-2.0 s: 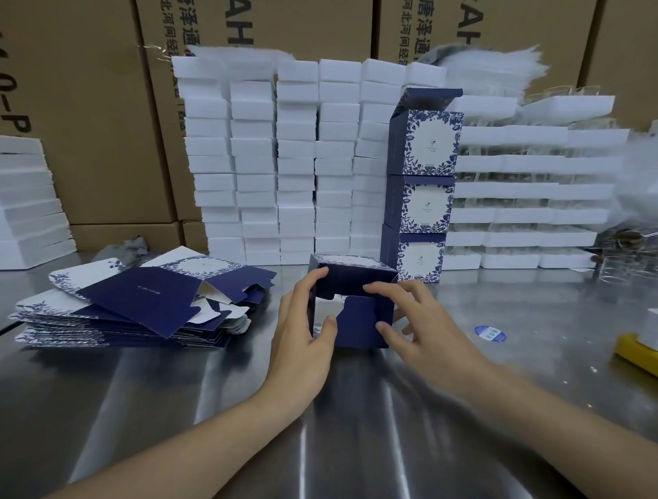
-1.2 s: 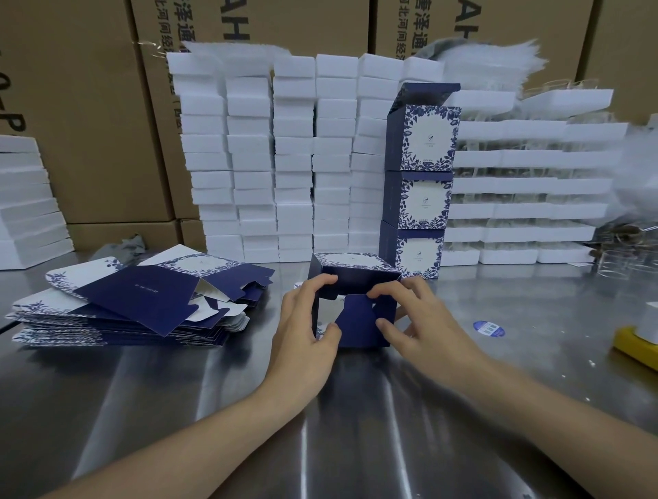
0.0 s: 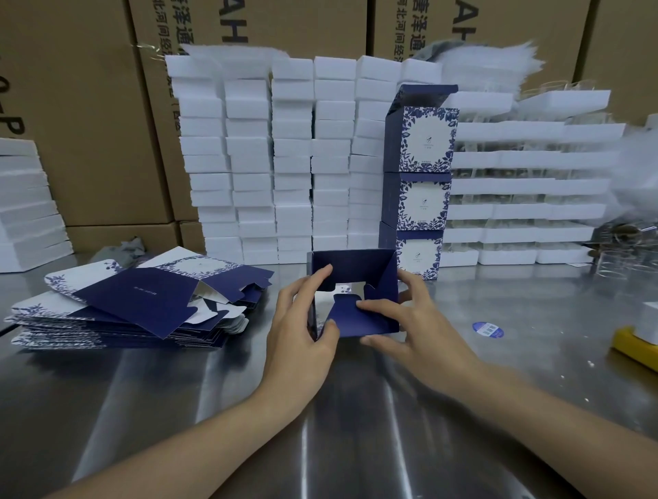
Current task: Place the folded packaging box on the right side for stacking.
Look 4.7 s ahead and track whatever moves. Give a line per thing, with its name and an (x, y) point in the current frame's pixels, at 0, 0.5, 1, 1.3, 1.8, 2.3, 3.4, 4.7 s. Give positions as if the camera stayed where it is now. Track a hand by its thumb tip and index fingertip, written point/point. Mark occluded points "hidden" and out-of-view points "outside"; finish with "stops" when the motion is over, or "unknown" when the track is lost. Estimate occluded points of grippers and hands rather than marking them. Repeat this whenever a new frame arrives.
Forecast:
left hand: (327, 321)/(329, 265) (319, 315)/(328, 263) (322, 313)/(330, 262) (319, 317)/(333, 265) (321, 320)/(336, 265) (320, 320)/(336, 264) (333, 319)/(347, 267) (325, 315)/(336, 280)
right hand: (364, 340)/(359, 303) (363, 334)/(358, 311) (366, 325)/(360, 320) (364, 336)/(359, 319) (364, 335)/(366, 278) (367, 332)/(379, 265) (372, 340)/(370, 278) (370, 344)/(371, 280)

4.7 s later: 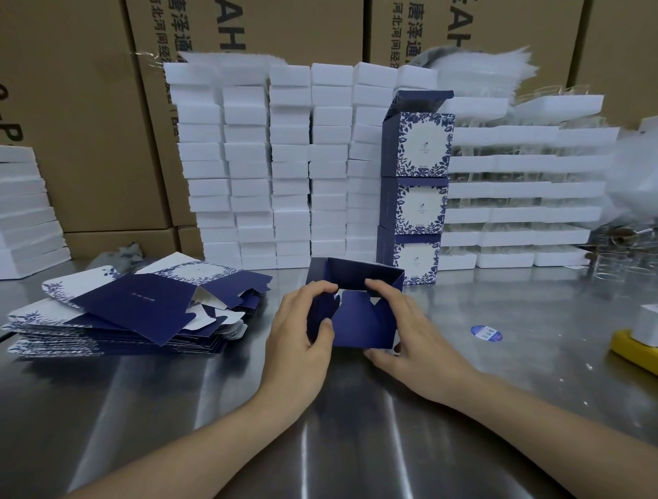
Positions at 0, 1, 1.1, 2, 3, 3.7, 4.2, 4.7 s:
navy floral packaging box: (355, 303) (353, 301) (352, 301) (360, 292) (362, 296) (353, 308) (364, 315) (372, 319)
left hand: (323, 320)/(334, 286) (325, 323)/(334, 282) (326, 322)/(333, 279) (333, 328)/(316, 260) (338, 332)/(326, 280) (332, 313)/(315, 282) (360, 328)/(315, 268) (359, 331)/(326, 273)
right hand: (369, 348)/(369, 284) (367, 346)/(367, 285) (366, 347)/(366, 285) (383, 333)/(390, 260) (381, 311)/(396, 259) (373, 312)/(379, 263) (376, 316)/(386, 263) (385, 297)/(397, 281)

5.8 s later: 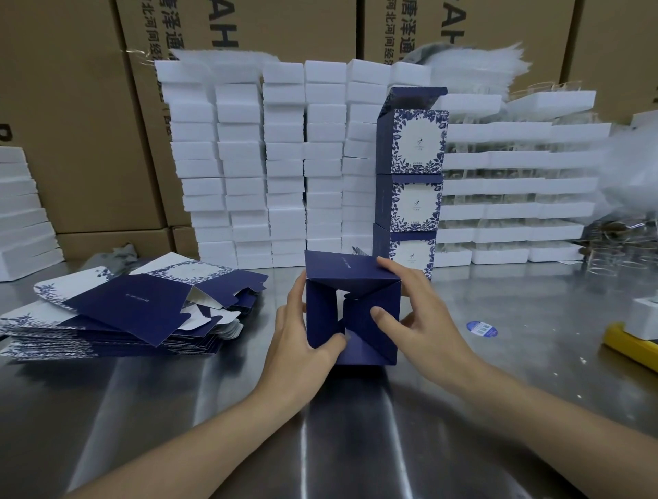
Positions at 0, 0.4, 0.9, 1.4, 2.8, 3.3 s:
navy floral packaging box: (353, 309) (345, 292) (350, 302) (347, 294) (347, 306) (338, 272)
left hand: (343, 337)/(314, 273) (325, 300)/(300, 266) (310, 295)/(287, 248) (317, 289)/(301, 246) (339, 314)/(307, 256) (303, 276)/(281, 236)
right hand: (377, 307)/(380, 258) (376, 290)/(386, 279) (381, 294)/(386, 254) (372, 290)/(384, 243) (360, 318)/(384, 250) (386, 305)/(399, 244)

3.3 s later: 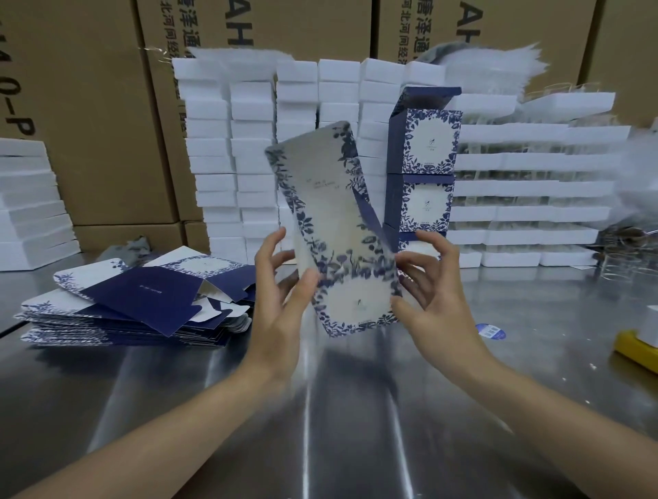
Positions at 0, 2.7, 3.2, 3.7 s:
navy floral packaging box: (347, 270) (401, 267) (385, 307) (374, 300)
left hand: (313, 272)/(292, 232) (377, 340)/(364, 268) (369, 312)/(347, 262) (329, 299)/(335, 311)

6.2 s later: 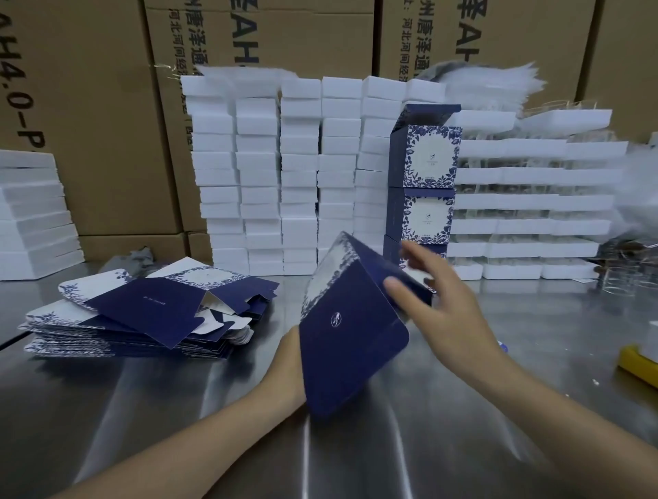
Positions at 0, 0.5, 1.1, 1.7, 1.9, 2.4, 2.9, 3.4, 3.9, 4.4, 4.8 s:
navy floral packaging box: (360, 303) (369, 301) (385, 274) (373, 282) (371, 285) (359, 283) (362, 282) (337, 288) (363, 304) (352, 326) (354, 327)
left hand: (326, 328)/(338, 333) (340, 317)/(344, 320) (359, 314)/(321, 287) (351, 324)/(358, 366) (349, 327)/(366, 362) (341, 329)/(372, 329) (339, 320)/(373, 329) (327, 314)/(345, 323) (305, 285)/(319, 283) (324, 290)/(306, 269) (327, 299)/(338, 294)
right hand: (394, 282)/(394, 248) (382, 303)/(420, 316) (403, 297)/(384, 320) (350, 332)/(358, 363) (354, 329)/(362, 360) (372, 317)/(375, 347) (386, 311)/(379, 351) (390, 325)/(399, 283) (394, 285)/(395, 258) (379, 306)/(406, 277) (382, 303)/(377, 292)

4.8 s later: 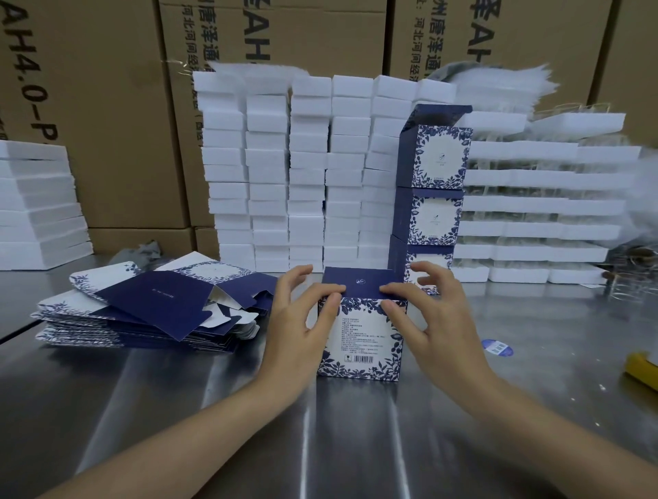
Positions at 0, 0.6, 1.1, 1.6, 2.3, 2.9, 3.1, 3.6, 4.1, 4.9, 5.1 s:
navy floral packaging box: (361, 325) (359, 326) (358, 324) (357, 321) (361, 294) (359, 318) (359, 318) (357, 320) (360, 317) (360, 320) (355, 322)
left hand: (334, 296)/(346, 292) (361, 302)/(365, 296) (359, 300)/(360, 293) (342, 297)/(342, 287) (336, 320)/(326, 269) (345, 321)/(351, 294) (348, 313)/(350, 295) (352, 310)/(354, 312) (343, 309)/(344, 308) (338, 312)/(339, 291) (331, 303)/(332, 278)
right hand: (390, 302)/(384, 290) (372, 299)/(369, 298) (377, 299)/(374, 296) (385, 300)/(383, 292) (390, 321)/(399, 262) (384, 317)/(377, 287) (385, 311)/(377, 291) (372, 322)/(370, 308) (384, 312)/(384, 306) (383, 320)/(381, 295) (390, 315)/(383, 289)

